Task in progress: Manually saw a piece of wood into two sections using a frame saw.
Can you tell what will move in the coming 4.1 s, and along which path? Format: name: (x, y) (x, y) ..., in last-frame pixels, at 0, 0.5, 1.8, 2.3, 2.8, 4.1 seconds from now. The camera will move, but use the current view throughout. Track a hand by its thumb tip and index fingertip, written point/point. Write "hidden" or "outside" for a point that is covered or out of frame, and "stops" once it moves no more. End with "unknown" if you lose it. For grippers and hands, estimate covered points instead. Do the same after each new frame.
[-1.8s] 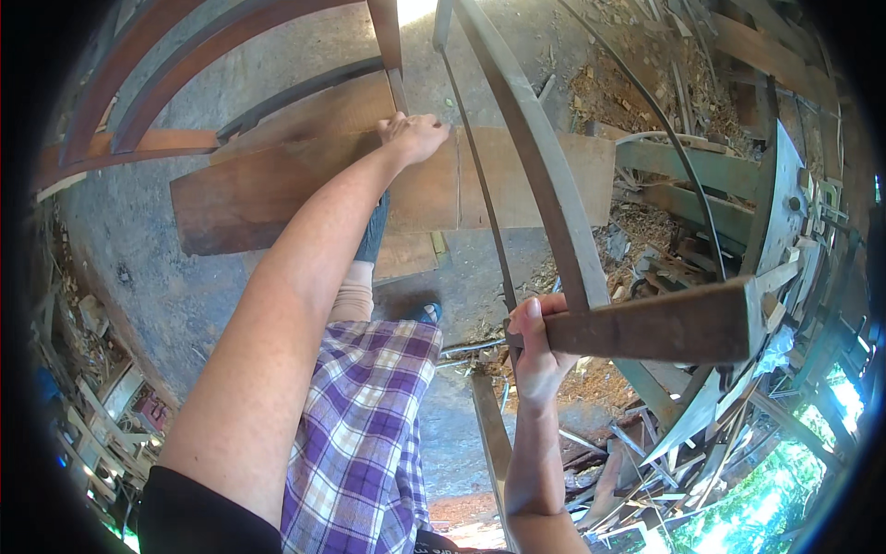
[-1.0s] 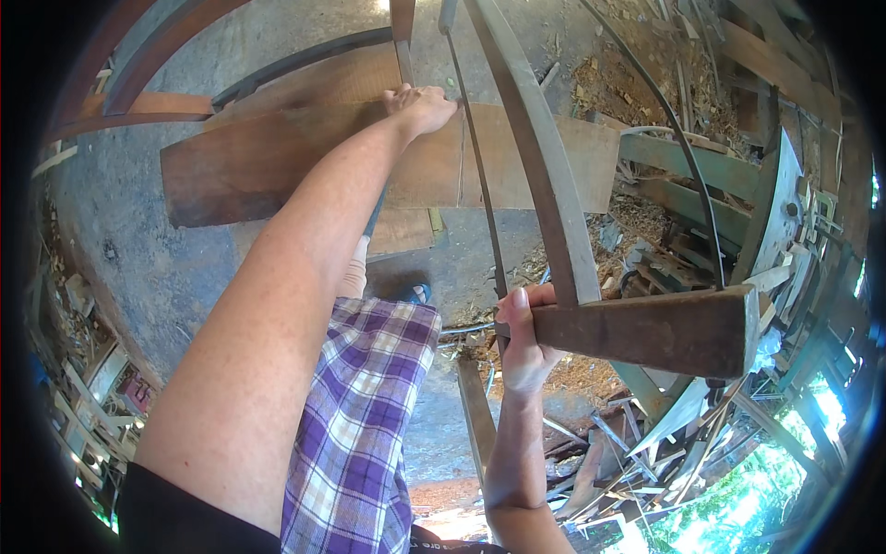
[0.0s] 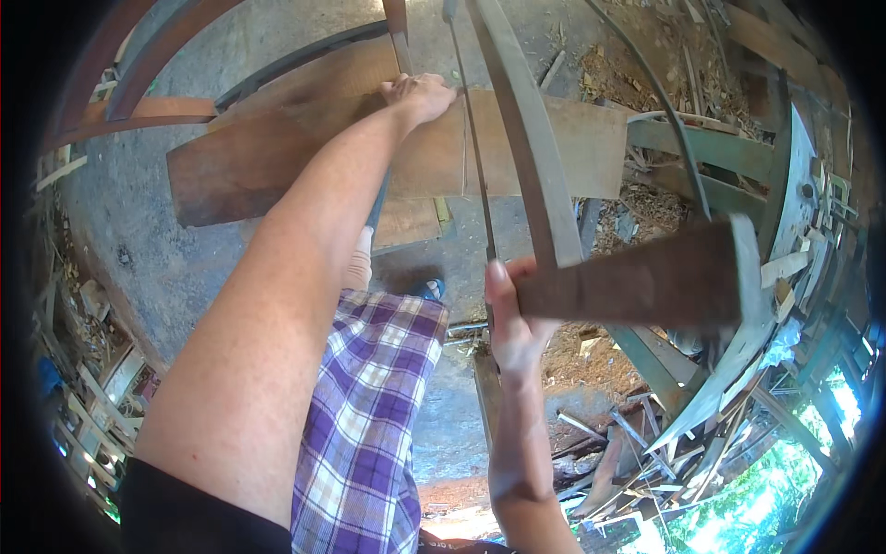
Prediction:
wooden frame saw: (543, 180) (556, 179) (552, 152) (582, 174) (573, 163) (528, 118)
right hand: (489, 270)/(498, 284) (501, 278)/(512, 286) (497, 250)/(505, 266) (516, 284)/(531, 281) (511, 300)/(523, 306) (484, 199)/(490, 210)

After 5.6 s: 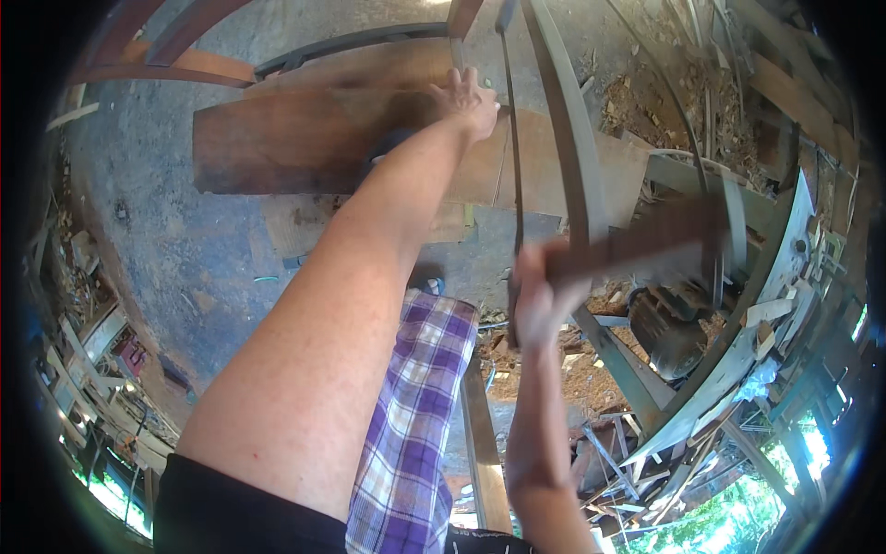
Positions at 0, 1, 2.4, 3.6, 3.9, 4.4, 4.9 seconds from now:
wooden frame saw: (580, 173) (577, 143) (563, 99) (581, 173) (557, 141) (556, 154) (575, 188)
right hand: (528, 254)/(529, 260) (534, 221)/(537, 227) (523, 159)/(527, 174) (531, 253)/(531, 266) (520, 199)/(521, 212) (513, 212)/(513, 228) (512, 287)/(514, 292)

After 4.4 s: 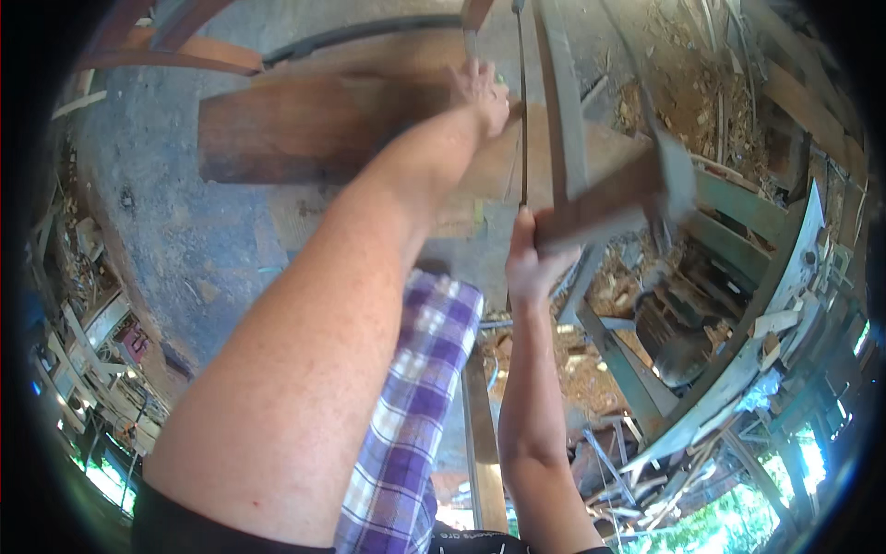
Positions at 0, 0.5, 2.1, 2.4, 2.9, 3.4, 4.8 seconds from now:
wooden frame saw: (570, 152) (589, 189) (593, 170) (585, 231) (587, 210) (597, 154) (578, 184)
right hand: (525, 210)/(524, 227) (521, 288)/(522, 293) (541, 248)/(546, 253) (528, 310)/(532, 316) (525, 284)/(532, 289) (547, 222)/(547, 231) (532, 260)/(533, 273)

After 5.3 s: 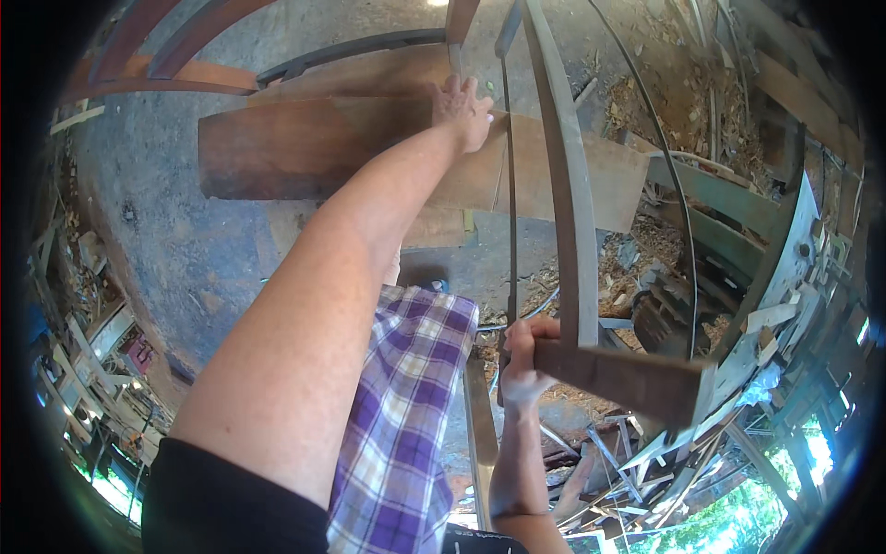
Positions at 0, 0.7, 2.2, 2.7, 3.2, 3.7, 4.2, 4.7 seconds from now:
wooden frame saw: (574, 222) (575, 205) (568, 216) (545, 191) (567, 169) (578, 231) (573, 252) (580, 250)
left hand: (486, 117)/(482, 110) (489, 117)/(485, 110) (482, 112)/(479, 99) (474, 112)/(476, 99) (485, 147)/(487, 116) (481, 176)/(490, 105) stops
right hand: (518, 325)/(524, 330) (522, 287)/(527, 294) (515, 283)/(512, 298) (494, 250)/(501, 246) (526, 242)/(531, 249) (530, 307)/(535, 313) (517, 315)/(522, 319) (520, 309)/(522, 319)

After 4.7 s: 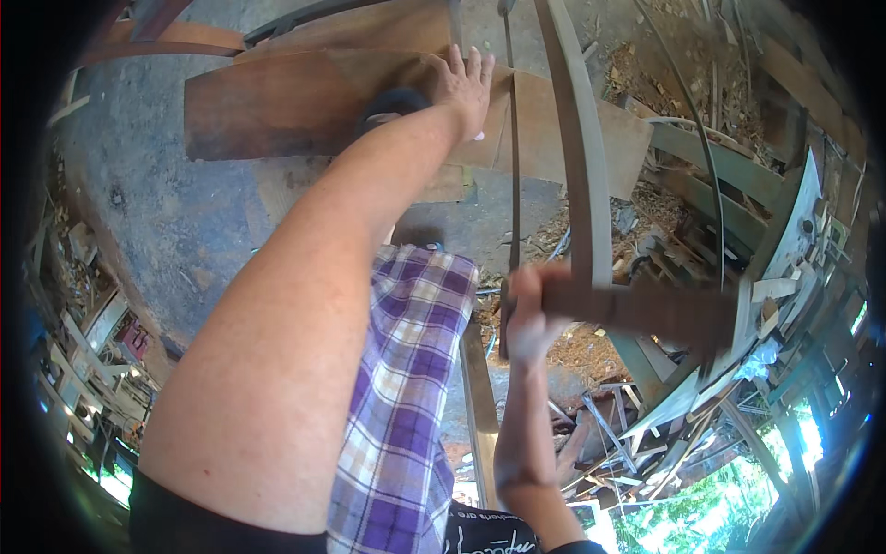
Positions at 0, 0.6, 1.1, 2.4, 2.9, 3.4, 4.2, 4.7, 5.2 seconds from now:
wooden frame saw: (590, 201) (575, 235) (579, 214) (601, 189) (578, 225) (568, 252) (552, 301) (589, 188) (598, 209)
right hand: (527, 262)/(529, 274) (509, 307)/(515, 320) (518, 286)/(519, 298) (543, 263)/(548, 268) (525, 297)/(529, 306) (532, 326)/(536, 335) (500, 364)/(503, 371) (528, 275)/(534, 286) (537, 278)/(542, 284)

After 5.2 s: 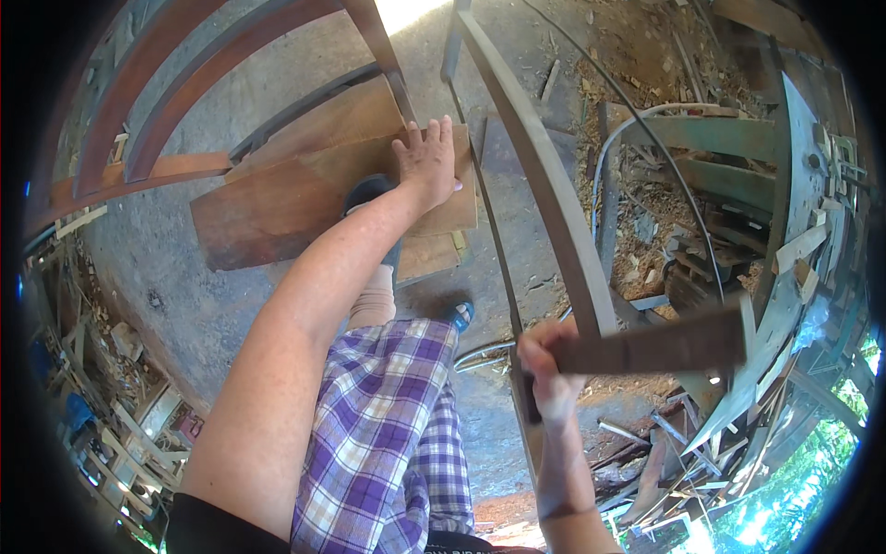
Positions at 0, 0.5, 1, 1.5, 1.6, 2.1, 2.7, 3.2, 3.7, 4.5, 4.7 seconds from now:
wooden frame saw: (572, 242) (556, 221) (553, 300) (596, 342) (596, 332) (593, 329) (598, 322) (602, 313) (583, 305) (562, 295) (566, 292)
short wooden board piece: (532, 148) (532, 148) (532, 148) (532, 148) (532, 148) (532, 148) (539, 151) (577, 206) (356, 368) (327, 218) (327, 218)
left hand: (454, 183)/(445, 118) (455, 184)/(446, 120) (460, 166)/(457, 151) (415, 213)/(400, 163) (441, 224)/(431, 183) (496, 185)/(481, 184) (484, 144)/(476, 153) (546, 209)/(534, 203) (329, 365)/(328, 355) (316, 234)/(312, 191) (271, 164)/(257, 149)
right hand: (524, 330)/(532, 334) (518, 303)/(527, 313) (531, 371)/(536, 376) (574, 385)/(573, 392) (578, 381)/(577, 389) (597, 416)/(603, 415) (614, 397)/(620, 396) (591, 374)/(597, 378) (578, 337)/(578, 348) (567, 341)/(570, 347) (573, 343)/(575, 348)

